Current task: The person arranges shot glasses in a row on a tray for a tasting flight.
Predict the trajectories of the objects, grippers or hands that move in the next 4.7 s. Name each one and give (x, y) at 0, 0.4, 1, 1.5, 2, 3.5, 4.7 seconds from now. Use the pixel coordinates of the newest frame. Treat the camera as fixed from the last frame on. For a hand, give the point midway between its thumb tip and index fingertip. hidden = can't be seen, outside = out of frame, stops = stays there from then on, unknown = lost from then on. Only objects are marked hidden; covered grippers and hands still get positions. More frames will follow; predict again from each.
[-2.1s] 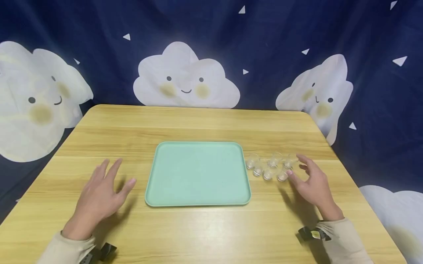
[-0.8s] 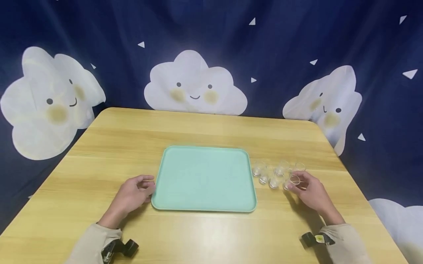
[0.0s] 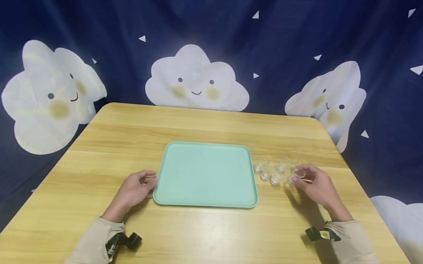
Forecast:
clear shot glass: (296, 177) (296, 172) (285, 162) (271, 155) (253, 152) (204, 154) (173, 161)
right hand: (294, 174) (294, 168) (283, 158) (267, 152) (249, 150) (199, 153) (167, 161)

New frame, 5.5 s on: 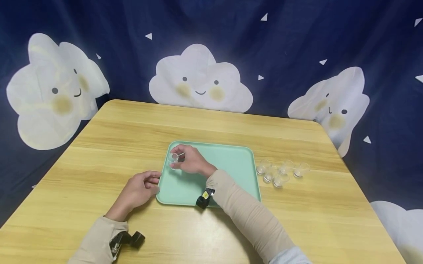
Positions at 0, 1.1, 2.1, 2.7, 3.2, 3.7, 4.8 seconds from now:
right hand: (168, 161) (210, 147) (281, 148) (281, 159) (277, 165) (274, 168) (277, 174)

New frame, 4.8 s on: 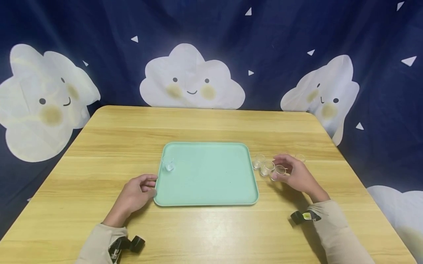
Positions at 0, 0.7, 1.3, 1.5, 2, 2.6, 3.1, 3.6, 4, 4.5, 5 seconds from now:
clear shot glass: (277, 173) (278, 173) (281, 170) (281, 168) (272, 164) (251, 160) (231, 158) (218, 157) (209, 157) (198, 159) (192, 159)
right hand: (272, 168) (275, 172) (278, 168) (279, 166) (269, 160) (248, 156) (227, 154) (215, 154) (204, 155) (194, 157) (186, 158)

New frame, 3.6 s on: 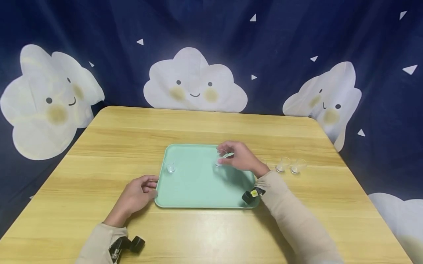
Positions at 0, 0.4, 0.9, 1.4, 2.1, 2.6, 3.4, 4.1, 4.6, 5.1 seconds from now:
clear shot glass: (220, 159) (211, 159) (200, 161) (194, 161) (189, 163) stops
right hand: (216, 156) (206, 157) (196, 159) (188, 159) (183, 162) (181, 162) (196, 152) (247, 143) (280, 151) (274, 164)

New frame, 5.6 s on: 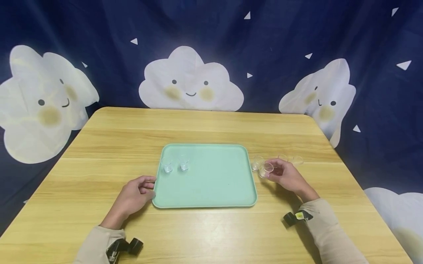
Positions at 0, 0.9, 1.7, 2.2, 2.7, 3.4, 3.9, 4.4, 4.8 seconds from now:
clear shot glass: (266, 171) (267, 171) (258, 169) (252, 168) (249, 164) (235, 158) (225, 156) (216, 157) (211, 158)
right hand: (265, 170) (265, 171) (256, 169) (250, 167) (246, 163) (233, 156) (222, 154) (214, 155) (208, 158)

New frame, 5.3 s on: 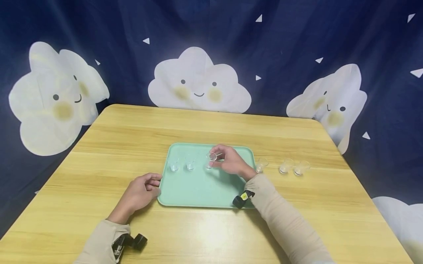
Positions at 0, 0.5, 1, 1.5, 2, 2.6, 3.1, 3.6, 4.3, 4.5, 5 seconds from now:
right hand: (208, 160) (203, 161) (203, 162) (206, 160) (225, 149) (253, 142) (259, 148) (259, 157) (259, 163) (259, 162) (257, 157)

